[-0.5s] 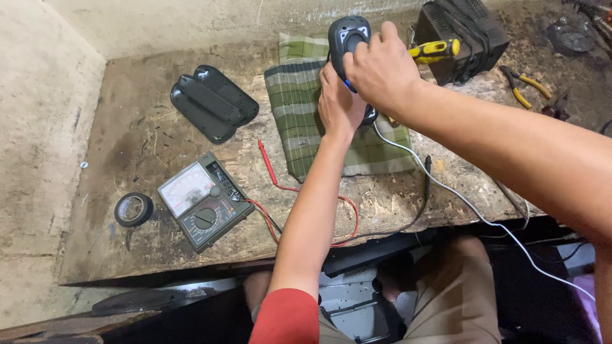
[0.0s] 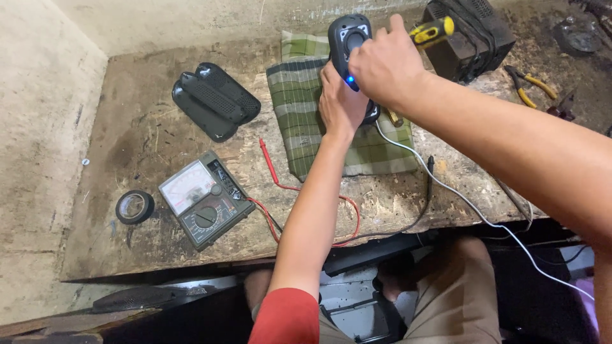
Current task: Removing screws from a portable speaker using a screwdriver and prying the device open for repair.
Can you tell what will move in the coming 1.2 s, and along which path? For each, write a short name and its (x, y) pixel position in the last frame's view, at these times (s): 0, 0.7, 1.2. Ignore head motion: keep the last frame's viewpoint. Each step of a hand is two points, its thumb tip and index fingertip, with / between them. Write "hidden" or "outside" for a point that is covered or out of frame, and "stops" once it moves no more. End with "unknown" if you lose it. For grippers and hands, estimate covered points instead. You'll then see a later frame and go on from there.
yellow and black screwdriver: (422, 34) (430, 64) (421, 52)
right hand: (363, 64)/(373, 64) (365, 66)/(370, 75) (358, 70)/(362, 74)

